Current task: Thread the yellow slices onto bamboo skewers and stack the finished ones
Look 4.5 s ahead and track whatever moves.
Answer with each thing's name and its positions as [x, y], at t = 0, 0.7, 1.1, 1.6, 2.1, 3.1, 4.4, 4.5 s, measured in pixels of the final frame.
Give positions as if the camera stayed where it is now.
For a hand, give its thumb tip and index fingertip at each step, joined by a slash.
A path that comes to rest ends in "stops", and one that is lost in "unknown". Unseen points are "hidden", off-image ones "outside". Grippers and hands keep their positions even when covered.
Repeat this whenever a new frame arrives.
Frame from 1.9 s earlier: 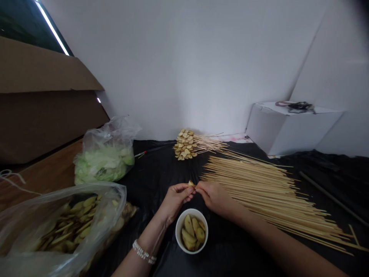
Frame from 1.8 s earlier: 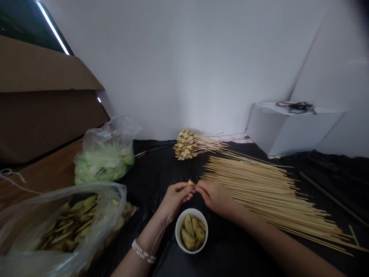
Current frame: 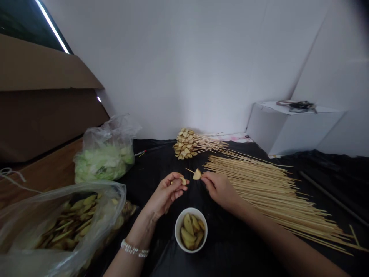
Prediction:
bamboo skewer: [201, 177] [197, 184] stops
half-moon yellow slice: [197, 175] [193, 182] stops
left hand: [183, 181]/[183, 179] [177, 178]/[178, 173] [177, 178]/[178, 173] [178, 178]/[178, 173] [179, 179]/[179, 174] [182, 179]/[182, 179] [186, 181]/[187, 181] [185, 180]/[187, 181]
right hand: [203, 179]/[201, 183] [199, 186]/[198, 191] [200, 185]/[198, 190] [199, 186]/[198, 191] [200, 186]/[200, 193] [200, 187]/[198, 191] [198, 187]/[196, 194] [198, 187]/[196, 196]

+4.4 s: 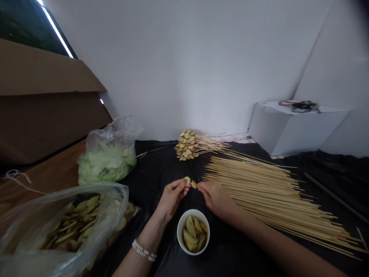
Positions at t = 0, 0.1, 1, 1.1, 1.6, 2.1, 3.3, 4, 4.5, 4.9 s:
left hand: [188, 182]/[190, 182] [188, 181]/[189, 182] [186, 181]/[186, 181] [187, 181]/[186, 181] [183, 179]/[185, 179] [186, 182]/[186, 179] [185, 179]/[185, 179] [188, 181]/[187, 180] [180, 180]/[180, 177] [180, 180]/[181, 177]

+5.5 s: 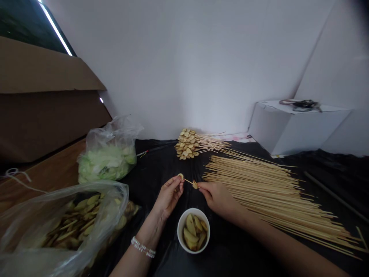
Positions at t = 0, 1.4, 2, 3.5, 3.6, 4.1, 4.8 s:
bamboo skewer: [198, 186] [196, 191] [194, 194] [194, 197] [194, 197] [197, 188] [198, 186]
half-moon yellow slice: [195, 185] [193, 189] [191, 193] [191, 195] [191, 195] [193, 187] [195, 184]
small round yellow slice: [180, 177] [182, 179] [184, 182] [187, 182] [187, 182] [178, 176] [180, 177]
left hand: [181, 179]/[181, 177] [183, 179]/[183, 178] [185, 181]/[185, 181] [189, 182]/[188, 183] [188, 181]/[187, 182] [177, 177]/[178, 176] [179, 177]/[180, 177]
right hand: [201, 189]/[195, 192] [199, 193]/[197, 199] [198, 196]/[194, 200] [198, 201]/[196, 202] [198, 201]/[196, 202] [200, 191]/[195, 194] [202, 190]/[196, 189]

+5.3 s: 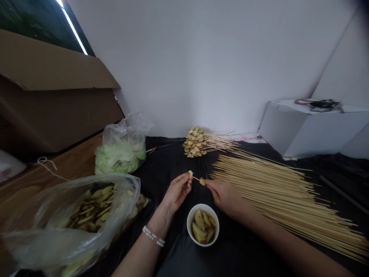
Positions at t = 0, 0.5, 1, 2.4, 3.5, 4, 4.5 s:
small round yellow slice: [190, 175] [193, 175] [193, 176] [198, 177] [196, 180] stops
left hand: [190, 175]/[191, 174] [193, 176]/[193, 176] [195, 177]/[194, 177] [200, 179]/[201, 181] [191, 171]/[198, 179] [192, 172]/[198, 179] [195, 174]/[199, 180]

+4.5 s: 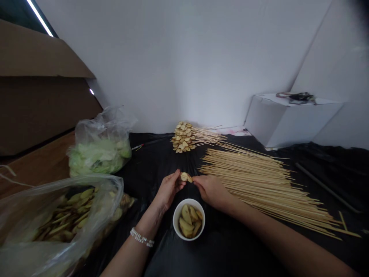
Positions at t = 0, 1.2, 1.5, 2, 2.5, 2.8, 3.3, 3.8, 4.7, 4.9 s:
bamboo skewer: [193, 181] [192, 173] [197, 168] [197, 168] [195, 169] [191, 174] [194, 170] [197, 168] [194, 169] [192, 173]
half-moon yellow slice: [190, 179] [185, 170] [190, 163] [191, 164] [188, 165] [184, 171] [187, 166] [189, 163] [187, 166] [184, 170]
small round yellow slice: [184, 176] [180, 167] [185, 160] [185, 161] [183, 162] [177, 170] [181, 164] [183, 161] [181, 164] [178, 168]
left hand: [182, 169]/[186, 176] [180, 170]/[181, 172] [189, 178]/[187, 171] [196, 193]/[201, 195] [190, 177]/[190, 173] [185, 174]/[185, 172] [179, 171]/[181, 171] [190, 218]/[198, 210] [174, 170]/[173, 166] [171, 169]/[170, 165]
right hand: [195, 183]/[194, 187] [197, 178]/[193, 181] [201, 172]/[197, 175] [201, 173]/[197, 176] [200, 175]/[195, 177] [196, 179]/[192, 182] [200, 175]/[194, 175] [202, 172]/[195, 173] [200, 175]/[194, 175] [198, 178]/[193, 179]

